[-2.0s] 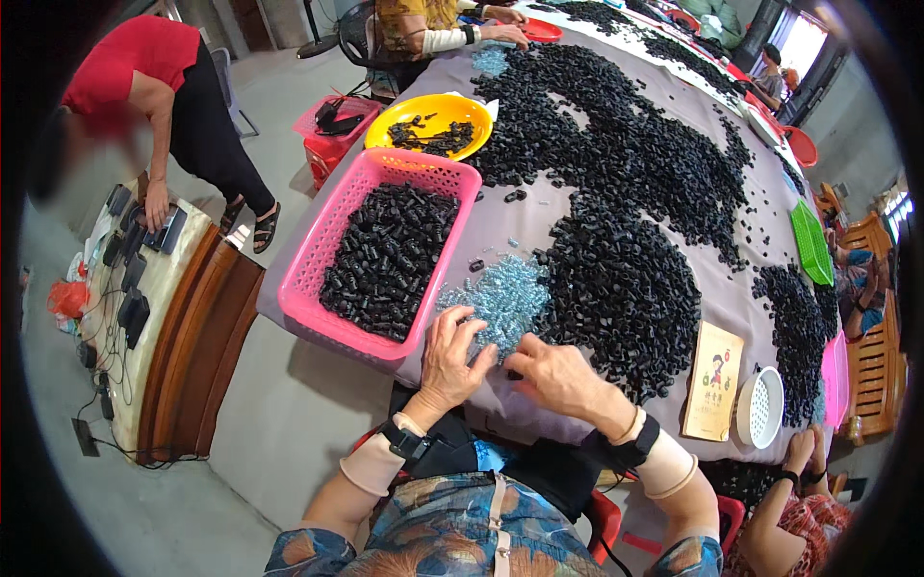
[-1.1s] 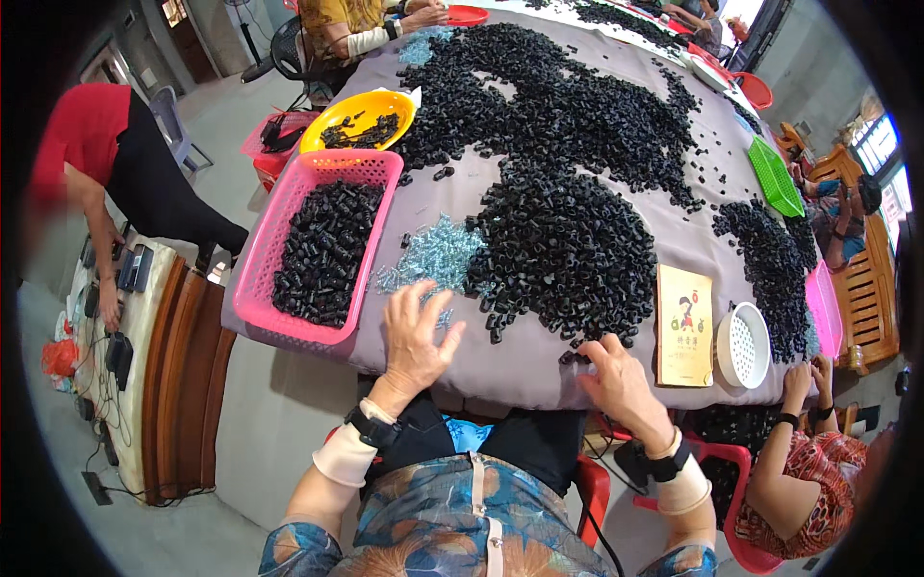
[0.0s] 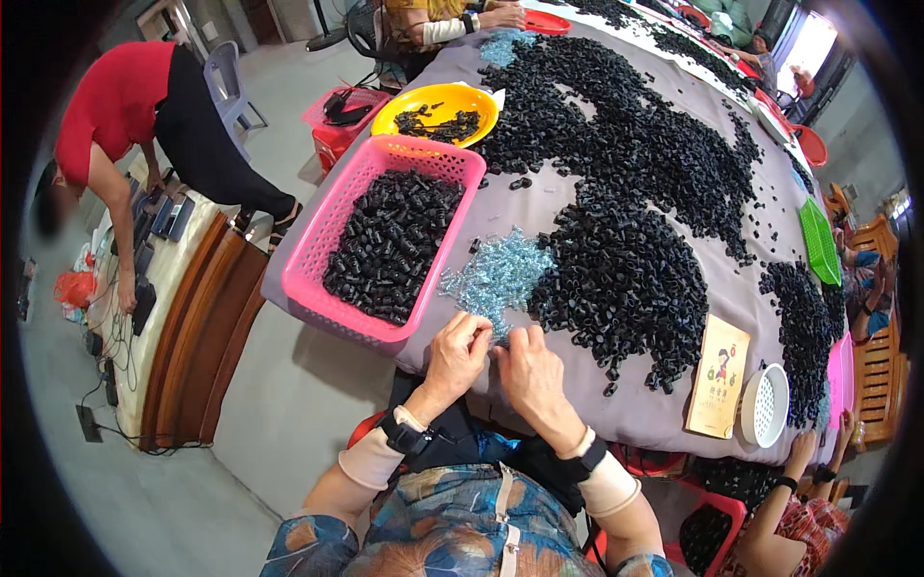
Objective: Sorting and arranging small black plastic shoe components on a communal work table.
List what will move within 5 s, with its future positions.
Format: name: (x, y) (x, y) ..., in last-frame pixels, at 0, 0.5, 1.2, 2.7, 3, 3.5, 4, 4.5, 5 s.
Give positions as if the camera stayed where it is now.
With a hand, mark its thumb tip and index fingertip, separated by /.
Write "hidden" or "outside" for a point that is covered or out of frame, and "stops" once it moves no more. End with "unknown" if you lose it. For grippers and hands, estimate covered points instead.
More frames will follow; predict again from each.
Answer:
tiny blue bulb with wire leads: hidden (520, 355) (546, 373) (563, 367) hidden hidden hidden hidden hidden
left hand: (487, 330)/(487, 327) (503, 341)/(504, 337) (487, 252)/(484, 246) (553, 372)/(562, 357) (556, 371)/(561, 359) (553, 365)/(553, 359) (552, 366)/(552, 362) (547, 359)/(546, 360) (545, 323)/(544, 328)
right hand: (502, 352)/(511, 349) (529, 360)/(534, 355) (552, 375)/(556, 373) (569, 372)/(569, 367) (572, 369)/(570, 365) (560, 366)/(560, 363) (556, 364)/(553, 364) (555, 362)/(554, 359) (568, 337)/(567, 333)

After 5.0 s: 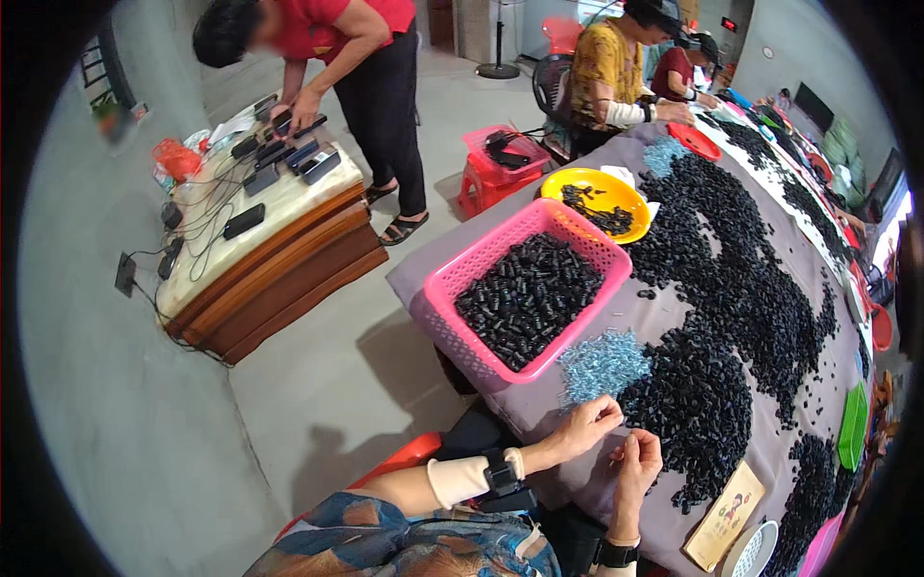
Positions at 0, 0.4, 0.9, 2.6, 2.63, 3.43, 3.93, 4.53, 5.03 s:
small black plastic socket: hidden hidden hidden (608, 462) (609, 461) (609, 460) (632, 439) (616, 442) (615, 437)
left hand: (620, 418)/(616, 421) (621, 431)/(620, 436) (617, 445)/(621, 446) (604, 455)/(606, 453) (604, 455)/(606, 453) (604, 454)/(606, 453) (626, 436)/(633, 435) (611, 441)/(624, 437) (609, 435)/(619, 431)
right hand: (630, 436)/(631, 432) (622, 439)/(625, 434) (620, 452)/(620, 452) (608, 469)/(612, 465) (608, 469)/(612, 464) (610, 469)/(616, 462) (650, 474)/(664, 457) (670, 478)/(679, 465) (642, 479)/(647, 472)

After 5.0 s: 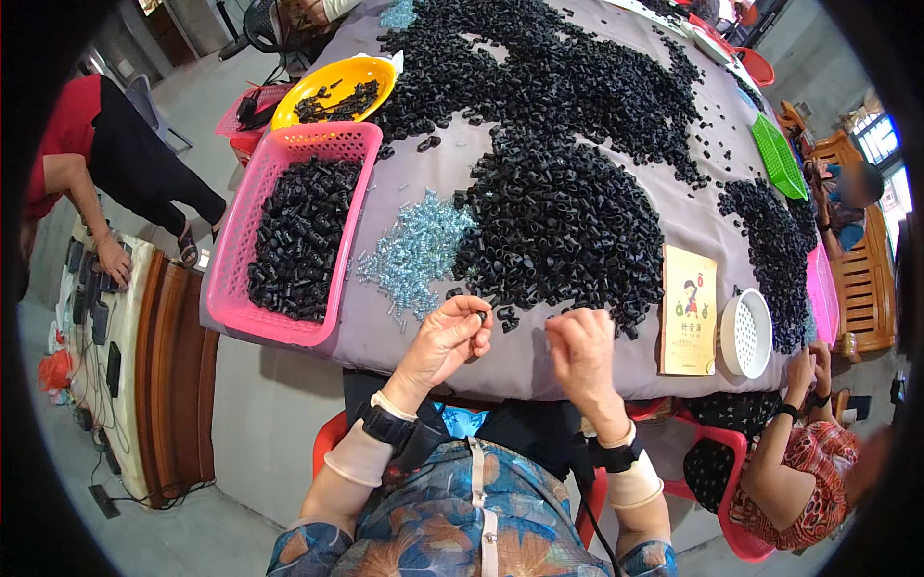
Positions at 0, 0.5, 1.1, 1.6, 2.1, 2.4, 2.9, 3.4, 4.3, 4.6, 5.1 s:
small black plastic socket: (482, 316) (487, 315) (499, 319) (506, 320) (504, 321) (504, 323) (505, 325) (511, 314) (500, 315) stops
left hand: (473, 318)/(482, 306) (480, 319)/(489, 306) (490, 321)/(500, 307) (497, 320)/(505, 312) (498, 321)/(511, 311) (499, 320)/(510, 307) (496, 319)/(498, 305) (496, 314)/(505, 307) (493, 313)/(505, 304) stops
right hand: (554, 335)/(551, 326) (523, 332)/(518, 321) (522, 326)/(520, 314) (507, 329)/(511, 328) (499, 331)/(510, 327) (496, 331)/(505, 316) (493, 335)/(489, 313) (501, 326)/(514, 323) stops

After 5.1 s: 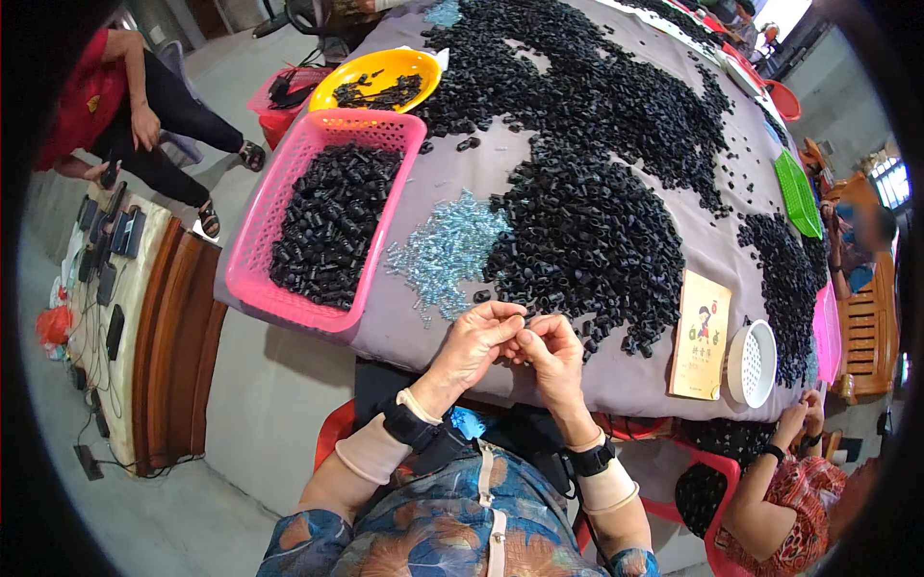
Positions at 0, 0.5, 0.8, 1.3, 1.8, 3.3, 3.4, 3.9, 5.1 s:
small black plastic socket: (524, 323) (519, 325) (516, 324) (516, 326) (516, 329) (522, 331) (519, 332) (498, 303) hidden
left hand: (513, 317)/(522, 310) (512, 320)/(515, 308) (511, 319)/(513, 307) (511, 322)/(514, 308) (511, 317)/(517, 312) (514, 320)/(523, 311) (513, 319)/(522, 310) (485, 291)/(496, 283) (571, 423)/(573, 422)
right hand: (523, 331)/(532, 332) (516, 332)/(515, 310) (513, 333)/(509, 308) (512, 332)/(505, 324) (589, 356)/(595, 336) (556, 332)/(557, 322) (547, 324)/(547, 315) (519, 185)/(515, 192) (540, 222)/(543, 223)

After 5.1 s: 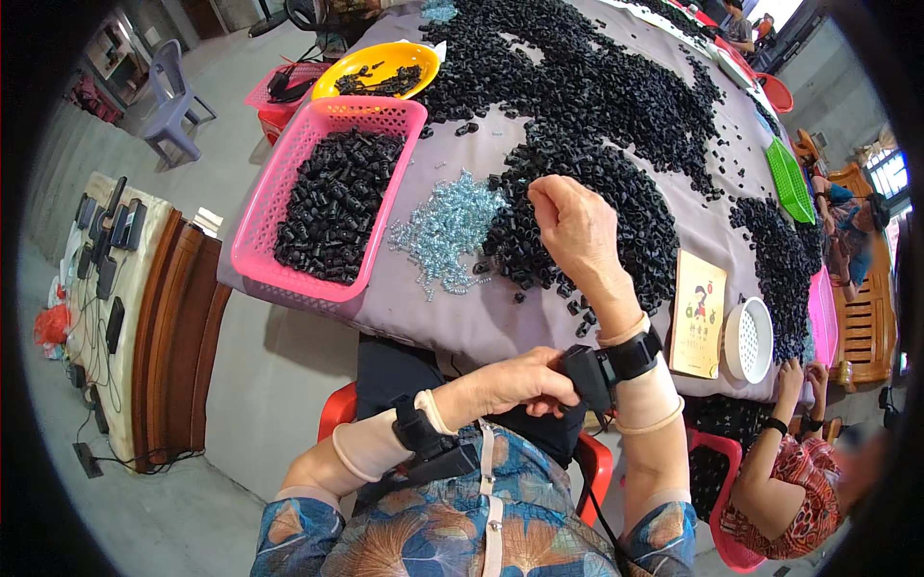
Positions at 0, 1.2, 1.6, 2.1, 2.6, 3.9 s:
left hand: (574, 391)/(576, 391) (567, 376)/(578, 370) (542, 323)/(546, 320) (461, 250)/(467, 251) (363, 211)/(365, 200) (612, 374)/(609, 367)
right hand: (537, 195)/(540, 196) (549, 198)/(552, 199) (542, 214)/(543, 214) (516, 246)/(515, 243) (514, 279)/(513, 277) (476, 280)/(478, 278)

